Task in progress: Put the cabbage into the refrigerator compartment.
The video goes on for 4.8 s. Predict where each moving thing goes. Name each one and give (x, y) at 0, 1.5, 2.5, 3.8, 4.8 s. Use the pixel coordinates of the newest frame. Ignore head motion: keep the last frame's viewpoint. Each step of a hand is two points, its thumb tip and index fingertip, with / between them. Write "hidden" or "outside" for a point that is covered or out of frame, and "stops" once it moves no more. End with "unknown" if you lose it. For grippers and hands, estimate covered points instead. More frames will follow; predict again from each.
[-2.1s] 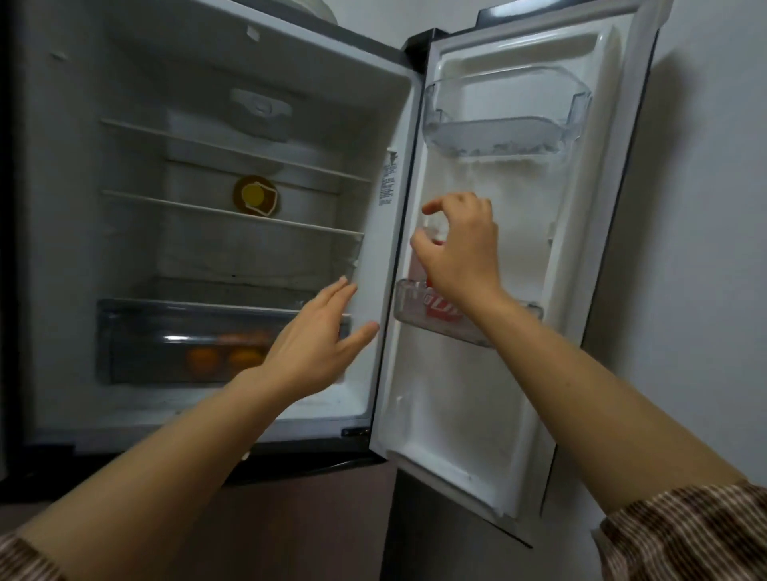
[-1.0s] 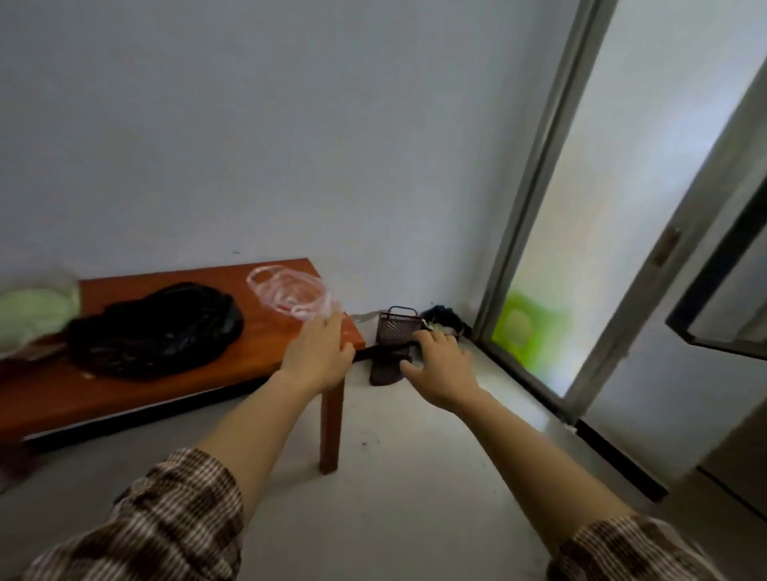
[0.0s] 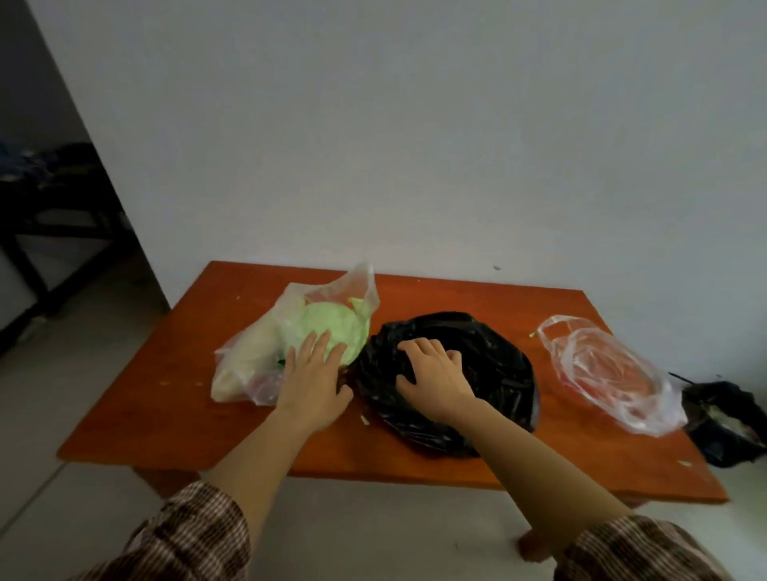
green cabbage: (328, 328) (328, 328) (328, 328) (319, 354) (297, 290)
clear plastic bag with red print: (288, 341) (292, 353) (270, 339) (257, 345) (257, 345)
left hand: (348, 381)/(344, 338) (289, 324)/(304, 301) (274, 322)/(285, 343) (319, 314)/(320, 329) (295, 241)/(298, 270)
right hand: (397, 369)/(399, 339) (363, 324)/(365, 311) (341, 348)/(349, 343) (297, 342)/(351, 328) (276, 264)/(315, 287)

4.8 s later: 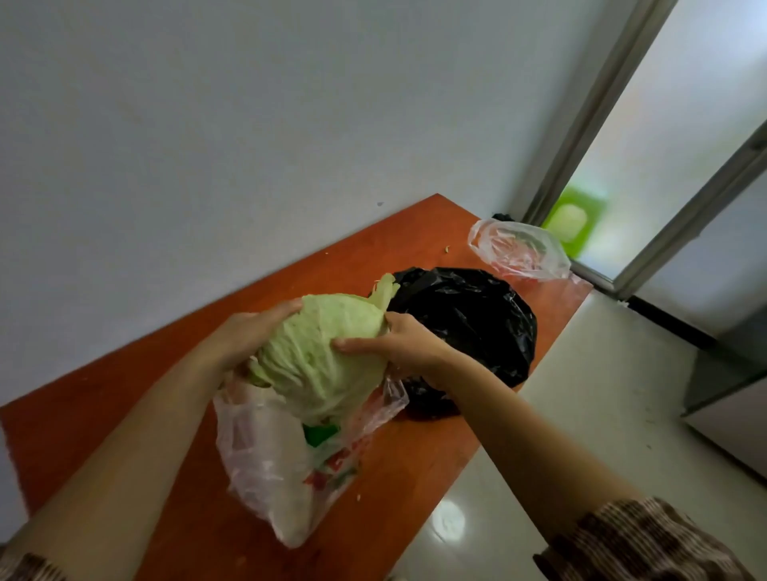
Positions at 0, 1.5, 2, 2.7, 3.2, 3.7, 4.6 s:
green cabbage: (321, 355) outside outside outside outside outside outside
left hand: (310, 299)/(302, 331) outside outside outside outside outside outside
right hand: (333, 347)/(353, 336) outside outside outside outside outside outside

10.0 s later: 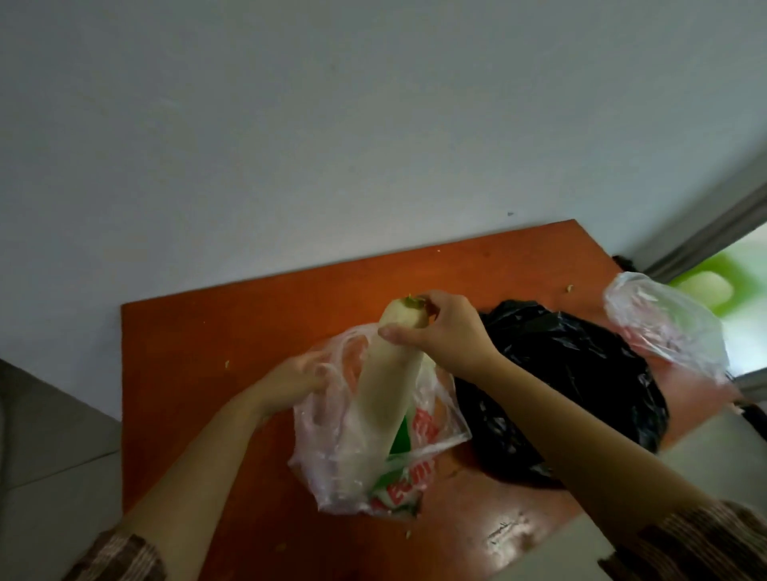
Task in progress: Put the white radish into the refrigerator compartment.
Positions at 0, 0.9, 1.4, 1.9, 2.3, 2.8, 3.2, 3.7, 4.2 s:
white radish: (383, 389) outside outside outside hidden hidden hidden outside outside
clear plastic bag with red print: (366, 437) (337, 394) stops
left hand: (336, 380)/(342, 358) outside outside outside unknown
right hand: (380, 329)/(405, 314) outside outside unknown

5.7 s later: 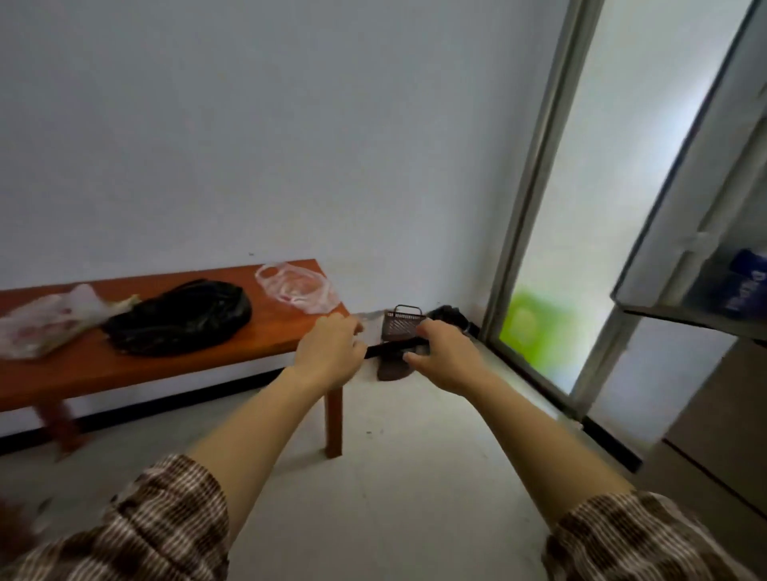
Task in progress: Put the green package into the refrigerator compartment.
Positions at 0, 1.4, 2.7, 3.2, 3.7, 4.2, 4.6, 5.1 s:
green package: hidden (36, 301) (53, 321) (45, 315) (35, 277) (42, 236) (117, 252) (313, 321)
clear plastic bag with red print: (54, 321) outside (12, 298) (8, 299) (10, 298) outside outside hidden
left hand: (360, 335)/(361, 323) (28, 297)/(38, 300) (35, 336)/(54, 318) (26, 335)/(53, 318) (29, 335)/(53, 316) (46, 298)/(59, 300) (143, 285)/(164, 274) (348, 354)/(377, 338)
right hand: (403, 351)/(414, 338) (57, 294)/(65, 292) (54, 317)/(73, 320) (63, 305)/(70, 314) (60, 274)/(62, 276) (74, 233)/(73, 235) (150, 243)/(156, 247) (371, 309)/(371, 313)

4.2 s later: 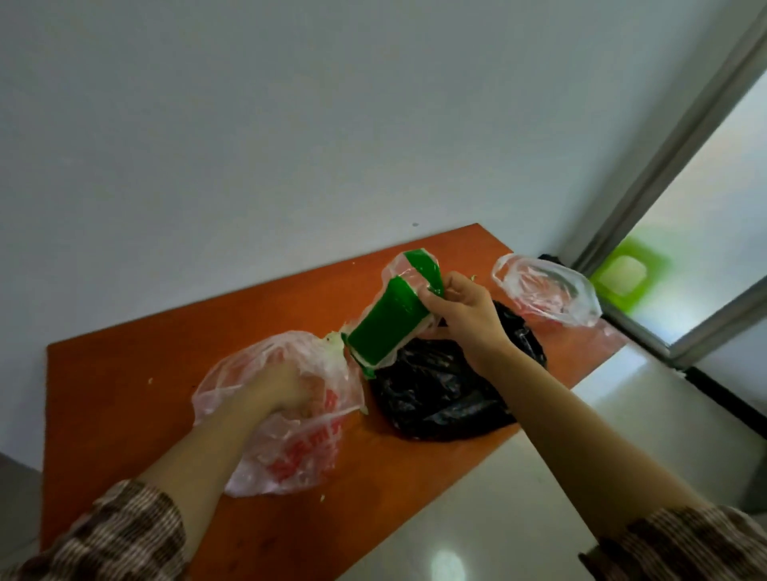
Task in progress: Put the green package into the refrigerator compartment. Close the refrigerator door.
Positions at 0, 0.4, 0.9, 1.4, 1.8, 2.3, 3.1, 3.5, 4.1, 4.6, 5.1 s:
green package: (391, 316) outside outside outside outside hidden outside outside hidden hidden hidden
clear plastic bag with red print: (282, 413) (376, 450) hidden hidden hidden hidden hidden hidden hidden hidden hidden
left hand: (321, 392)/(307, 376) (670, 421)/(639, 376) outside outside outside outside outside outside outside outside outside
right hand: (422, 293)/(425, 299) outside outside outside unknown

